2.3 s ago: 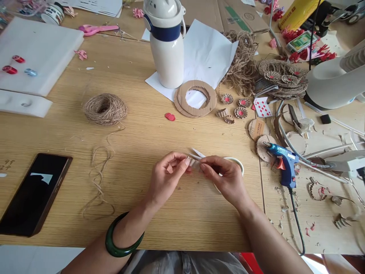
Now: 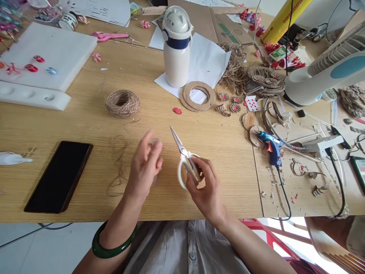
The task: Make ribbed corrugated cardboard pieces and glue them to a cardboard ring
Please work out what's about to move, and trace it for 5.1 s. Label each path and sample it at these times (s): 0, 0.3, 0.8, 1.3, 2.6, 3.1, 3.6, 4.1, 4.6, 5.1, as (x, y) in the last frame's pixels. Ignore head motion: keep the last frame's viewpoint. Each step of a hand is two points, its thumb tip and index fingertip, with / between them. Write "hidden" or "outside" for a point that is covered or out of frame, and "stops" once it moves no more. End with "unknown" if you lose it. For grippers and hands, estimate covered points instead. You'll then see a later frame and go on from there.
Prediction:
white-handled scissors: (185, 157) (137, 155) (184, 158) (206, 153) (250, 181) (238, 178) stops
long corrugated cardboard strip: (154, 156) hidden hidden hidden (214, 145) (217, 154) (216, 155) (216, 156) (215, 158) (213, 160)
left hand: (164, 144)/(163, 134) (136, 139)/(149, 144) (190, 143)/(195, 150) (210, 145)/(208, 158) (216, 143)/(211, 149) (221, 150)/(216, 156) (223, 151)/(219, 155) stops
right hand: (187, 175)/(185, 160) (179, 177)/(175, 157) (264, 182)/(263, 170) (205, 164)/(208, 145) (244, 189)/(234, 181) (230, 188)/(224, 177) (230, 186)/(223, 177) (230, 185)/(224, 178) (229, 185)/(224, 179) (228, 182)/(224, 180)

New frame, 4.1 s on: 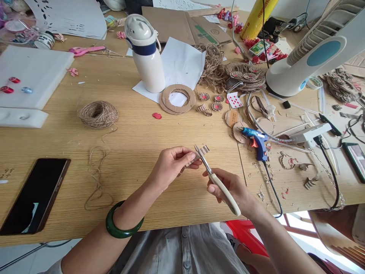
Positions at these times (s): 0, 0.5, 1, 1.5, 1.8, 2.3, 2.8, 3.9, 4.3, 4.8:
white-handled scissors: (214, 177) (214, 178) (215, 178) (195, 173) stops
long corrugated cardboard strip: (193, 158) (192, 159) (190, 162) (165, 145) (171, 144) (173, 154) (185, 155) (186, 151) stops
short corrugated cardboard piece: hidden hidden hidden (196, 152) (195, 151) (262, 171) (264, 192) stops
left hand: (198, 152)/(197, 157) (197, 153)/(198, 158) (198, 152)/(198, 158) (170, 132)/(171, 136) (175, 136)/(176, 140) (179, 142)/(181, 147) (190, 147)/(192, 152) (188, 148)/(190, 151) (187, 148)/(190, 152) (187, 151)/(190, 153)
right hand: (205, 186)/(204, 180) (205, 187)/(204, 180) (204, 183)/(206, 181) (201, 181)/(198, 171) (200, 161)/(196, 156) (260, 165)/(254, 164) (186, 143)/(190, 150) (191, 148)/(190, 153) (189, 144)/(190, 152) (189, 148)/(190, 153)

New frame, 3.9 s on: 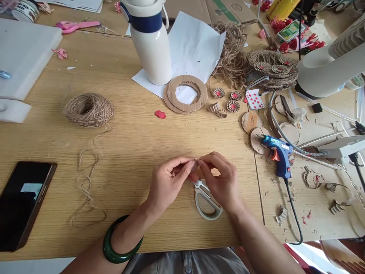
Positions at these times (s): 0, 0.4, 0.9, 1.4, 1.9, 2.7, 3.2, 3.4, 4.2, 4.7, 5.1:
long corrugated cardboard strip: (194, 165) (193, 165) (195, 166) (195, 166) (196, 166) (182, 168) (177, 159) (174, 157) (170, 159) (175, 161) (179, 163)
left hand: (196, 162)/(198, 164) (196, 162)/(198, 166) (196, 165)/(198, 168) (194, 163)/(196, 165) (195, 163)/(196, 165) (183, 160)/(177, 142) (174, 151)/(168, 134) (188, 160)/(184, 146) (184, 158)/(181, 153) (186, 159)/(183, 143) (186, 164)/(181, 141)
right hand: (200, 161)/(198, 167) (198, 158)/(199, 165) (198, 162)/(198, 168) (199, 159)/(200, 164) (203, 159)/(202, 164) (248, 180)/(244, 175) (183, 168)/(184, 166) (188, 160)/(186, 158) (190, 167)/(189, 166) (194, 162)/(191, 160) (194, 161)/(192, 165)

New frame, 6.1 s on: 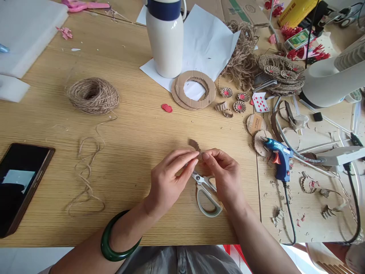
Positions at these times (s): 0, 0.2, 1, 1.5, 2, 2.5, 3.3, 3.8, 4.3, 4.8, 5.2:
left hand: (194, 161)/(202, 154) (196, 162)/(200, 155) (190, 159)/(194, 160) (191, 157)/(193, 156) (195, 160)/(198, 158) (192, 159)/(196, 162) (193, 160)/(197, 157) (191, 160)/(196, 158) (190, 156)/(190, 163) (194, 159)/(199, 155) (193, 161)/(198, 160)
right hand: (203, 153)/(202, 158) (201, 155)/(199, 159) (196, 159)/(194, 163) (199, 156)/(198, 159) (200, 155)/(198, 157) (199, 156)/(198, 160) (197, 159)/(197, 158) (196, 162)/(193, 161) (202, 154)/(201, 157) (201, 157)/(199, 157) (199, 160)/(197, 159)

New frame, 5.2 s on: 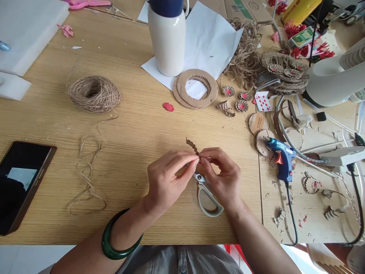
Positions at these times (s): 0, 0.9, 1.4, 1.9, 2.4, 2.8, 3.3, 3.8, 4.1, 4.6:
left hand: (195, 161)/(200, 159) (191, 149)/(195, 144) (190, 149)/(184, 134) (191, 152)/(184, 135) (194, 155)/(189, 139) (195, 162)/(198, 145) (194, 156)/(190, 142) (187, 147)/(186, 142) (180, 142)/(181, 137) (181, 142)/(184, 137)
right hand: (201, 159)/(199, 159) (206, 155)/(203, 156) (205, 152)/(206, 149) (202, 159)/(203, 158) (198, 159)/(200, 161) (200, 158)/(200, 163) (217, 150)/(217, 159) (204, 154)/(203, 152) (211, 148)/(207, 146) (208, 150)/(210, 149)

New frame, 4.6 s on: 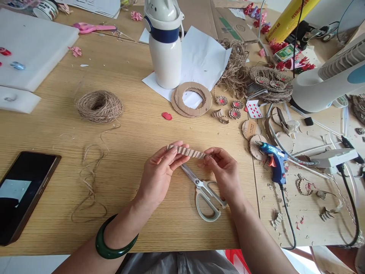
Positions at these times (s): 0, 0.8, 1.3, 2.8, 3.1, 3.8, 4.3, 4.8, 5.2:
white-handled scissors: (202, 189) (202, 189) (201, 186) (247, 180) stops
long corrugated cardboard strip: (189, 152) (189, 162) (172, 165) (193, 160) (195, 160) (194, 161) (195, 162) (190, 164) (185, 165)
short corrugated cardboard piece: (277, 220) (277, 220) (277, 220) hidden (286, 193) (285, 193) (278, 223) stops
left hand: (179, 148)/(181, 143) (194, 163)/(192, 142) (173, 151)/(171, 135) (192, 159)/(193, 156) (193, 160)/(194, 158) (194, 162)/(195, 159) (194, 162)/(195, 160) (204, 168)/(211, 166) (264, 202)/(270, 210)
right hand: (204, 155)/(205, 154) (203, 156)/(199, 156) (203, 196)/(203, 183) (289, 182)/(289, 174) (282, 182)/(284, 173) (282, 184)/(283, 174) (290, 178)/(288, 171) (294, 163)/(291, 159) (293, 166)/(290, 163)

